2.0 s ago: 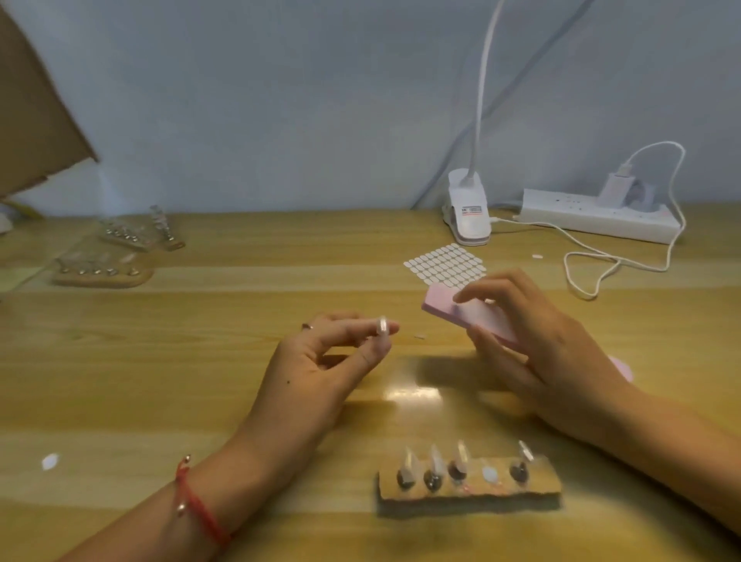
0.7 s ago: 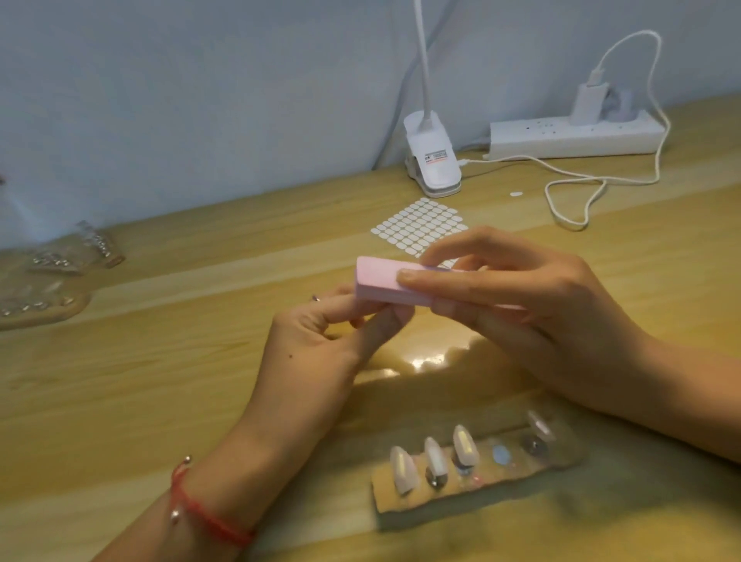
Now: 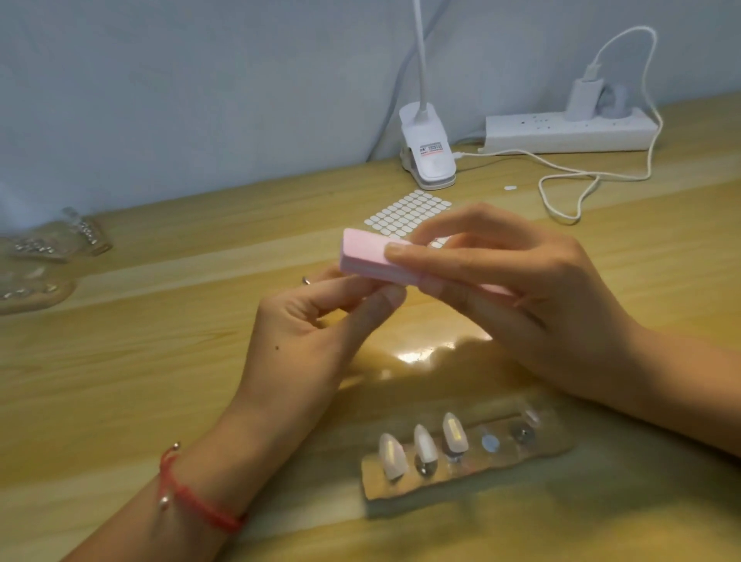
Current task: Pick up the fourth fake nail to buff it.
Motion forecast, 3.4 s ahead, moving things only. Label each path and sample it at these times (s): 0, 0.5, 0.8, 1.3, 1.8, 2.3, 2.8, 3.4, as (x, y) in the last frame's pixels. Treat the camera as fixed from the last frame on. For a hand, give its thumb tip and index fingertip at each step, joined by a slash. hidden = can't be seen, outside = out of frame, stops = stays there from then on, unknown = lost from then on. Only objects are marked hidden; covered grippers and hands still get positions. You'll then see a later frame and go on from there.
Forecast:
left hand: (406, 296)/(416, 278) (395, 288)/(406, 282) (402, 298)/(414, 292) (404, 299)/(417, 281) (391, 289)/(407, 270) (392, 287)/(406, 270) (391, 286)/(406, 271) (422, 313)/(434, 290)
right hand: (430, 273)/(400, 231) (434, 278)/(402, 249) (431, 285)/(398, 250) (433, 279)/(400, 244) (439, 275)/(408, 233) (435, 272)/(406, 233) (439, 270)/(408, 230) (430, 276)/(397, 238)

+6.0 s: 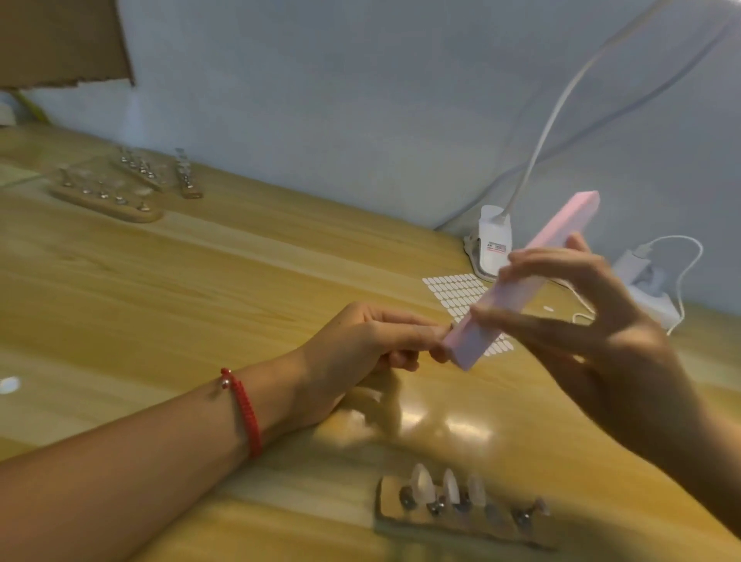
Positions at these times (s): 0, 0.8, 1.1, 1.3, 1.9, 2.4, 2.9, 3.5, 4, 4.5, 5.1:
pink nail buffer block: (523, 278) (577, 257) (645, 307) (601, 331) (524, 269) (499, 268) (499, 291) (462, 344) (488, 320) (524, 314) (496, 303)
left hand: (446, 341)/(464, 351) (446, 329)/(467, 334) (445, 324)/(469, 331) (446, 325)/(469, 333) (449, 332)/(472, 339) (453, 342)/(468, 342) (455, 352)/(470, 341) (475, 356)/(471, 332) (454, 354)/(466, 344) (470, 346)/(468, 326) (447, 337)/(471, 334)
right hand: (523, 316)/(514, 254) (571, 259)/(562, 225) (659, 222)/(609, 219) (566, 262)/(571, 221) (519, 308)/(468, 277) (473, 324)/(435, 295) (474, 339)/(444, 289) (452, 367)/(409, 342) (447, 368)/(406, 332) (512, 367)/(456, 336) (472, 349)/(429, 326)

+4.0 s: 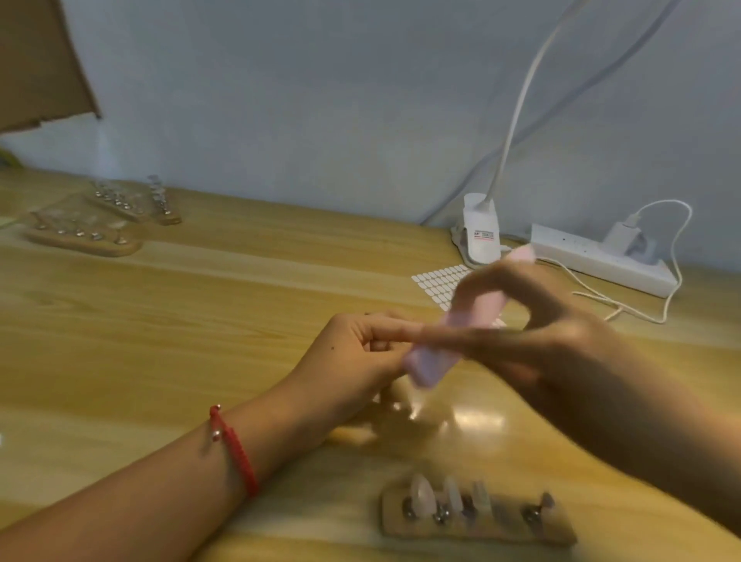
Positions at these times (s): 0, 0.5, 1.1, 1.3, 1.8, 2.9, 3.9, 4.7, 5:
pink nail buffer block: (471, 316) (507, 306) (478, 298) (525, 242) (479, 288) (447, 329) (489, 270) (481, 291) (471, 325)
fake nail on metal holder: hidden (443, 320) hidden hidden hidden hidden hidden hidden (423, 304)
left hand: (441, 355)/(455, 342) (456, 346)/(455, 323) (432, 338)/(458, 332) (433, 344)/(455, 341) (442, 359)/(452, 346) (439, 347)/(452, 338) (425, 335)/(442, 341) (425, 338)/(445, 337) (419, 319)/(436, 315)
right hand: (436, 371)/(389, 340) (502, 361)/(441, 337) (460, 348)/(412, 329) (495, 292)/(450, 270) (443, 336)/(411, 312) (428, 377)/(381, 373) (461, 310)/(424, 295) (462, 337)/(425, 321) (564, 91)/(542, 55)

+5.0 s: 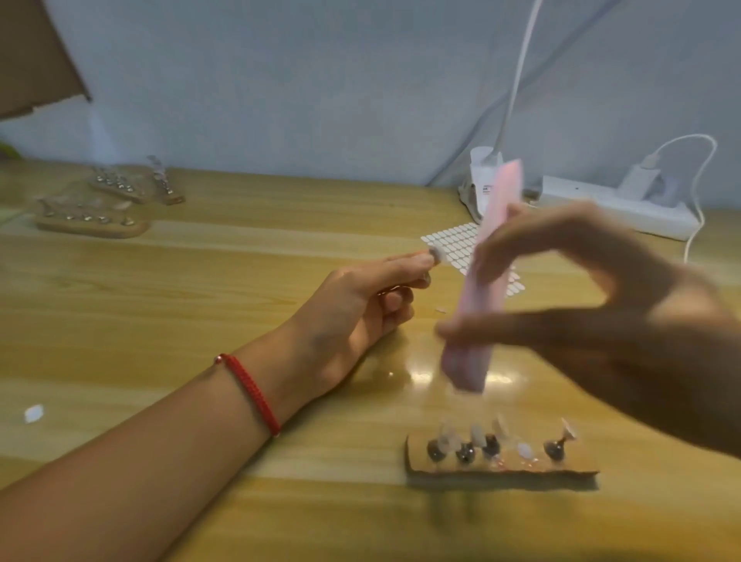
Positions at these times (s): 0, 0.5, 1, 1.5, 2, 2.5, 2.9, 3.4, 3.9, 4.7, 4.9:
pink nail buffer block: (484, 278) (482, 290) (502, 278) (519, 267) (514, 271) (511, 274) (510, 276) (496, 288) (493, 291) stops
fake nail on metal holder: (435, 256) (460, 279) (469, 284) hidden hidden hidden hidden hidden hidden hidden hidden
left hand: (432, 270)/(448, 267) (449, 295)/(465, 291) (466, 296)/(473, 283) (470, 299)/(478, 284) (460, 293)/(474, 285) (467, 295)/(475, 286) (464, 295)/(475, 287) (466, 297)/(471, 289) (456, 294)/(468, 292) (457, 293)/(473, 294) (458, 295)/(473, 297)
right hand: (577, 12)/outside (470, 332)/(438, 310) (497, 299)/(469, 274) (502, 290)/(477, 265) (501, 290)/(481, 260) (495, 291)/(479, 262) (495, 294)/(478, 263) (493, 300)/(470, 267) (489, 306)/(466, 269) (493, 311)/(464, 274) (492, 311)/(463, 275)

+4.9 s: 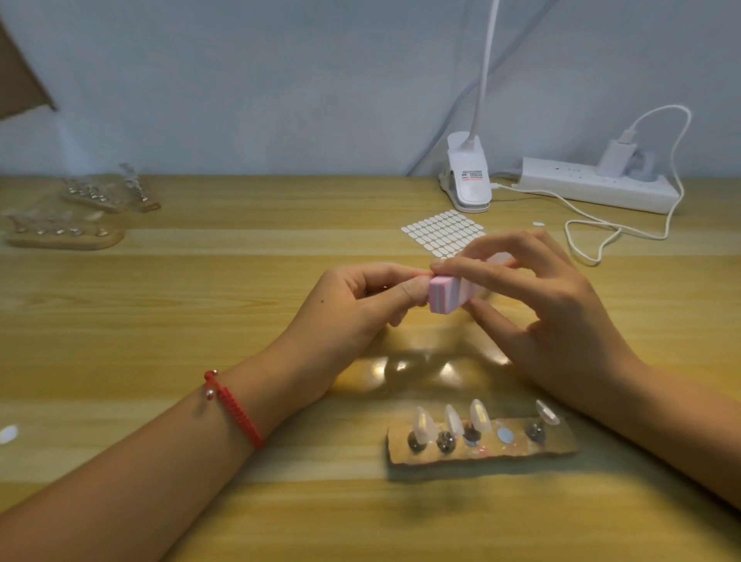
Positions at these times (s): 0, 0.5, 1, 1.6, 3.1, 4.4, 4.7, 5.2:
right hand: (471, 298)/(439, 263) (475, 300)/(437, 265) (474, 302)/(436, 267) (472, 303)/(436, 269) (469, 311)/(435, 273) (468, 313)/(434, 277) (471, 315)/(434, 278) (464, 308)/(433, 258)

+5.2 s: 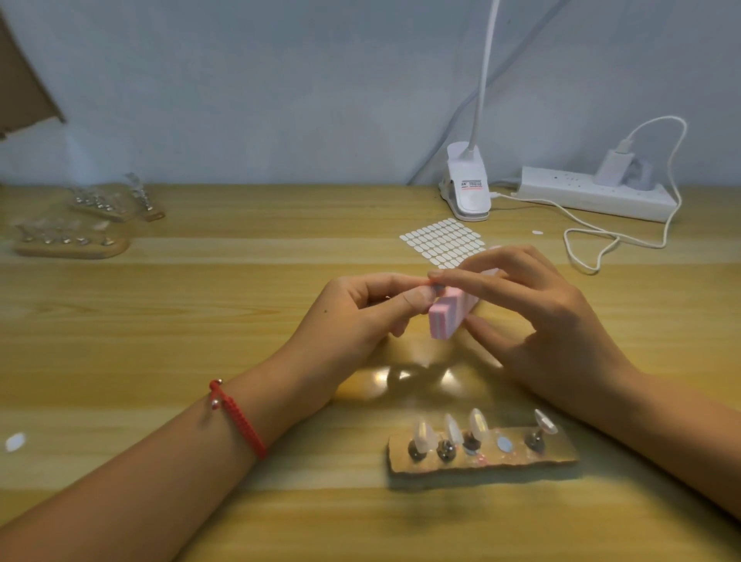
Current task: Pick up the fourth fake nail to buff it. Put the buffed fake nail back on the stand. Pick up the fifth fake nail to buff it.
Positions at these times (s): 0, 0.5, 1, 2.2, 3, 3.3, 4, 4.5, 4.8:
pink nail buffer block: (463, 302) (483, 260) (482, 254) (485, 268) (477, 273) (476, 274) (481, 273) stops
fake nail on metal holder: (439, 291) (433, 282) hidden (458, 322) (507, 433) stops
fake nail on metal holder: (541, 430) (541, 430) (541, 430) (541, 430) (541, 430) (584, 439) (428, 290) hidden hidden
left hand: (436, 289)/(450, 291) (442, 292)/(447, 287) (433, 301)/(445, 294) (504, 352)/(480, 319) (603, 465)/(553, 409) (613, 435)/(604, 433) (438, 306)/(443, 282) (443, 319)/(453, 309) (436, 315)/(446, 304)
right hand: (464, 317)/(433, 268) (472, 295)/(459, 266) (478, 284)/(437, 269) (483, 286)/(460, 248) (481, 289)/(456, 256) (480, 289)/(455, 256) (487, 282)/(459, 246) (484, 297)/(431, 276) (476, 295)/(423, 279)

